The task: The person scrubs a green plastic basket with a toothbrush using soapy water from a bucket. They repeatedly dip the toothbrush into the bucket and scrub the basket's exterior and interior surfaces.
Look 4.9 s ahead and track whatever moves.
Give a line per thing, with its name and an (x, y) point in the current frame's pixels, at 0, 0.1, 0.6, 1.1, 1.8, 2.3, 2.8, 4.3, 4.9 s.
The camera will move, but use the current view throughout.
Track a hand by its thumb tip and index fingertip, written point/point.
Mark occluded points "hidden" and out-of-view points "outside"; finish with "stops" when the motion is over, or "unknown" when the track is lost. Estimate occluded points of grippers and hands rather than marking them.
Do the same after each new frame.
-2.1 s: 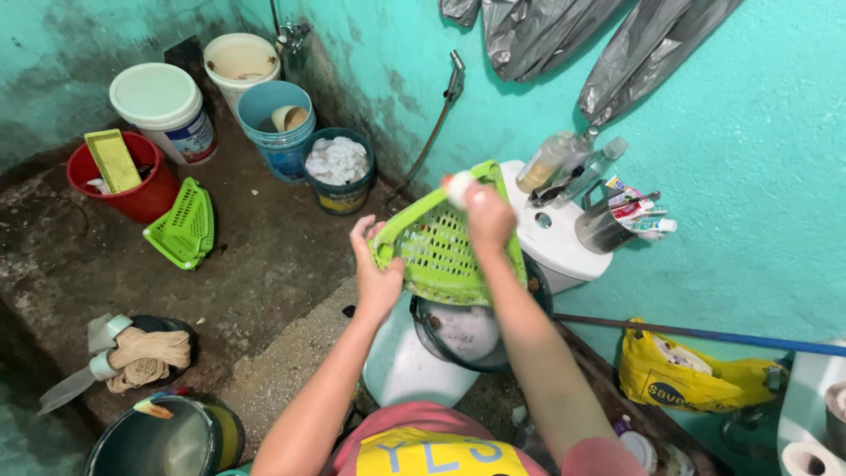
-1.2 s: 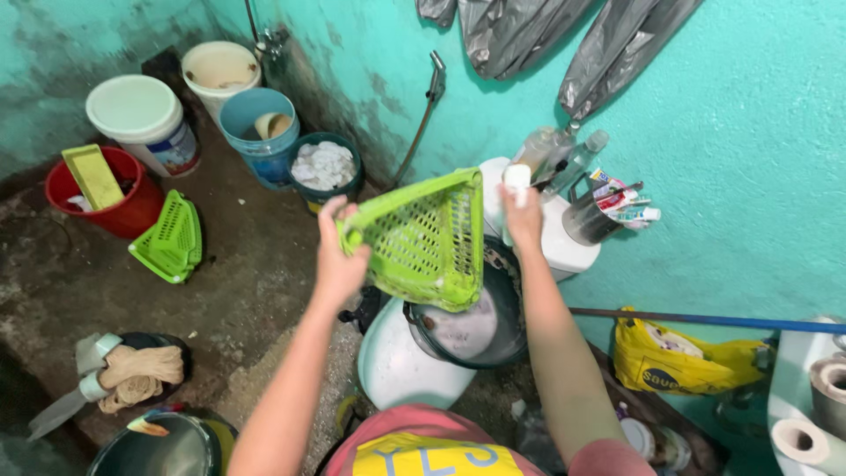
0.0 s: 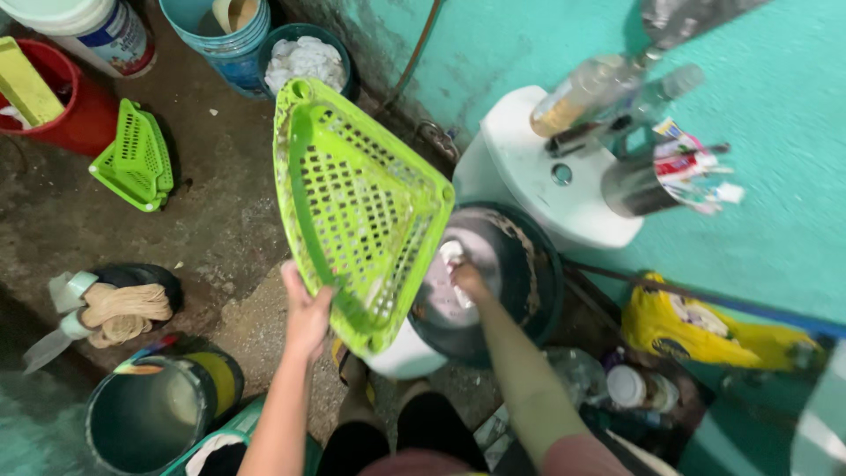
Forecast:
green triangular plastic basket: (357, 212) (352, 215) (365, 220) (409, 267) (463, 265) (462, 272) (464, 280) (467, 265) (476, 255)
white and orange scrub brush: (456, 267) (444, 268) (447, 253) (452, 230) (419, 234) (425, 238) (433, 243) (435, 305) (432, 295)
left hand: (336, 288)/(315, 259) (327, 294)/(306, 261) (331, 288)/(314, 259) (364, 278)/(366, 253) (379, 278)/(376, 267) (391, 290)/(383, 263) (402, 296)/(396, 288) (378, 282)/(377, 280) (385, 280)/(383, 280)
right hand: (447, 261)/(445, 258) (432, 267)/(432, 265) (414, 269)/(410, 267) (462, 238)/(460, 241) (414, 242)/(409, 246) (419, 251)/(416, 255) (423, 262)/(425, 266) (412, 304)/(415, 301) (420, 280)/(424, 285)

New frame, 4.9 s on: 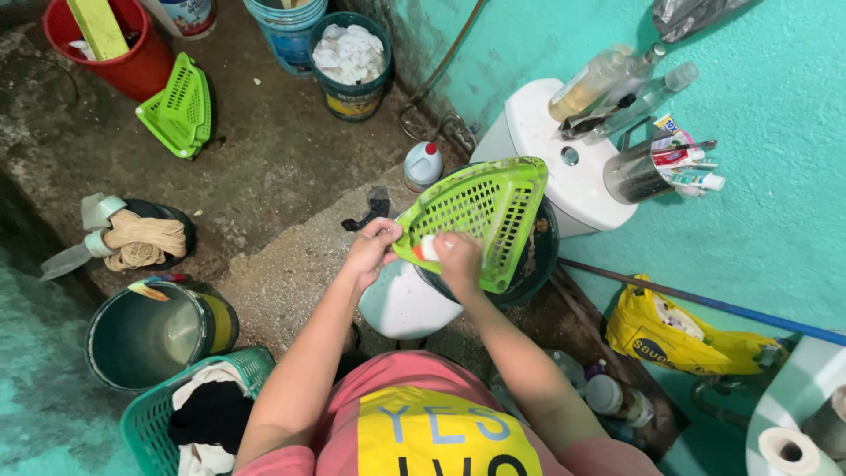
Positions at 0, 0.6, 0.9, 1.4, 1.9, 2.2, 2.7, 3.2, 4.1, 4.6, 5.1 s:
green triangular plastic basket: (482, 218) (477, 213) (466, 209) (474, 209) (468, 213) (466, 215) (467, 209) (469, 220) (467, 247) (465, 240) (475, 217)
white and orange scrub brush: (439, 249) (426, 236) (425, 230) (429, 208) (435, 197) (439, 197) (433, 241) (420, 233) (453, 216) (433, 219) (422, 214)
left hand: (400, 229)/(398, 229) (396, 223)/(399, 224) (383, 211)/(396, 211) (378, 217)/(391, 216) (389, 238)/(394, 220) (388, 237)/(396, 223) (368, 207)/(388, 223) (403, 243)/(402, 230) (408, 262)/(407, 237) (398, 262)/(398, 243) (386, 246)/(386, 226)
right hand: (431, 233)/(433, 239) (418, 230)/(425, 239) (418, 225)/(423, 230) (422, 198)/(427, 211) (418, 191)/(422, 198) (423, 193)/(426, 196) (427, 240)/(435, 244) (413, 234)/(423, 215) (442, 216)/(448, 221) (431, 221)/(440, 215) (412, 220)/(422, 209)

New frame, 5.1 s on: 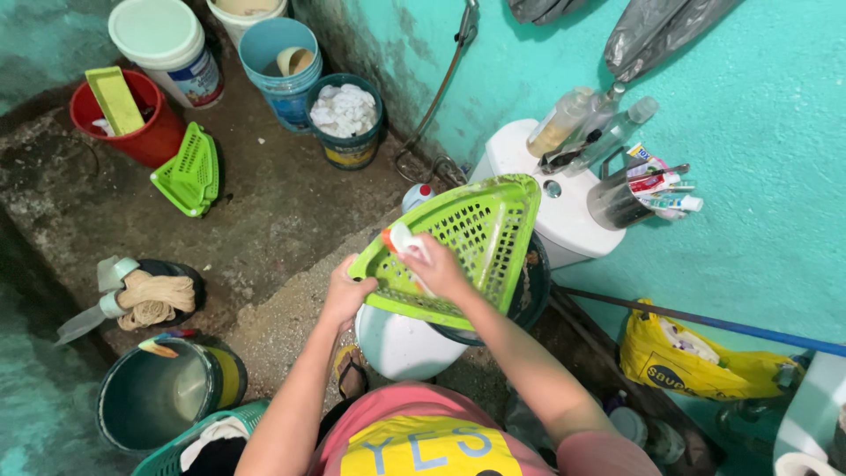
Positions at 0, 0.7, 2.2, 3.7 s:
green triangular plastic basket: (460, 249) (466, 222) (469, 189) (475, 192)
white and orange scrub brush: (408, 250) (419, 206) (413, 164) (407, 208)
left hand: (376, 283)/(376, 264) (373, 266)/(372, 237) (356, 220)/(379, 218) (355, 220)/(376, 219)
right hand: (399, 256)/(409, 245) (428, 224)/(419, 220) (410, 215)/(400, 205) (404, 238)/(411, 227)

